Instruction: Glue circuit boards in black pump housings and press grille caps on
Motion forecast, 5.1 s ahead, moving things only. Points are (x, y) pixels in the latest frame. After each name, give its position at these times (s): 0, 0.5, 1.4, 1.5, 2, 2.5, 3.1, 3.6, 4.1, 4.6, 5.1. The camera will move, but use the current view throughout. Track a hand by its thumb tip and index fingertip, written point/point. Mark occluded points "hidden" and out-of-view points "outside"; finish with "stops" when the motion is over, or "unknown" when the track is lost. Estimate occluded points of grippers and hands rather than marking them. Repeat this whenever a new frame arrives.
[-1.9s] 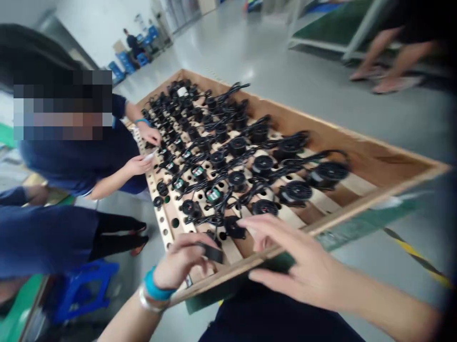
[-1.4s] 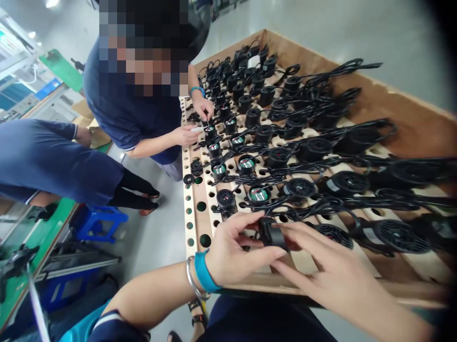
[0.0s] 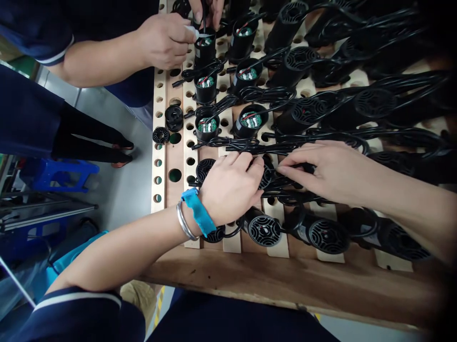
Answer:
black round grille cap: (262, 173) (267, 170) hidden hidden hidden (257, 173) (252, 169) (258, 170) (260, 172) (259, 170) hidden
left hand: (261, 188)/(261, 160) (265, 183)/(265, 159) (266, 173)/(261, 169) (266, 172)/(261, 169) (266, 170)/(259, 167) (276, 238)/(249, 181) (266, 226)/(259, 175) (269, 246)/(252, 176) (270, 245)/(255, 181) (270, 245)/(253, 177) (272, 243)/(255, 171)
right hand: (280, 168)/(279, 174) (278, 165)/(279, 173) (290, 170)/(280, 167) (297, 180)/(278, 171) (285, 184)/(281, 193) (281, 189)/(277, 195) (268, 191)/(253, 183) (295, 184)/(284, 164) (274, 161)/(276, 168) (273, 163)/(274, 169) (268, 185)/(254, 170)

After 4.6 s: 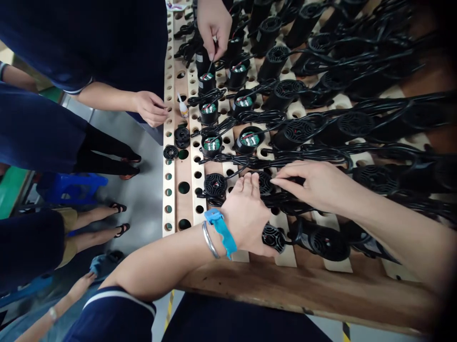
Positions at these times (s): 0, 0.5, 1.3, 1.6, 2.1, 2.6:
left hand: (276, 252)/(257, 189) (277, 250)/(258, 183) (285, 264)/(261, 184) (297, 258)/(262, 184) (300, 248)/(272, 180) (324, 260)/(266, 201)
right hand: (273, 176)/(274, 181) (270, 196)/(256, 182) (268, 201)/(255, 181) (269, 207)/(253, 184) (280, 219)/(264, 197) outside

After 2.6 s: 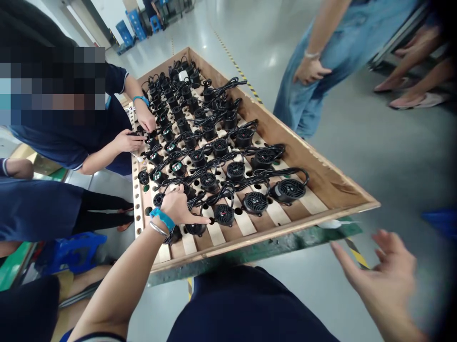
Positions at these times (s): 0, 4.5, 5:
left hand: (211, 222)/(187, 201) (215, 234)/(189, 195) (180, 246)/(170, 209)

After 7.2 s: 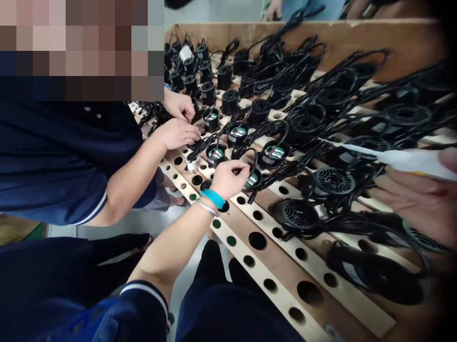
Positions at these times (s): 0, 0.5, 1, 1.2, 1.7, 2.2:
white glue bottle with long nozzle: hidden hidden hidden (287, 199) (278, 202) (271, 196)

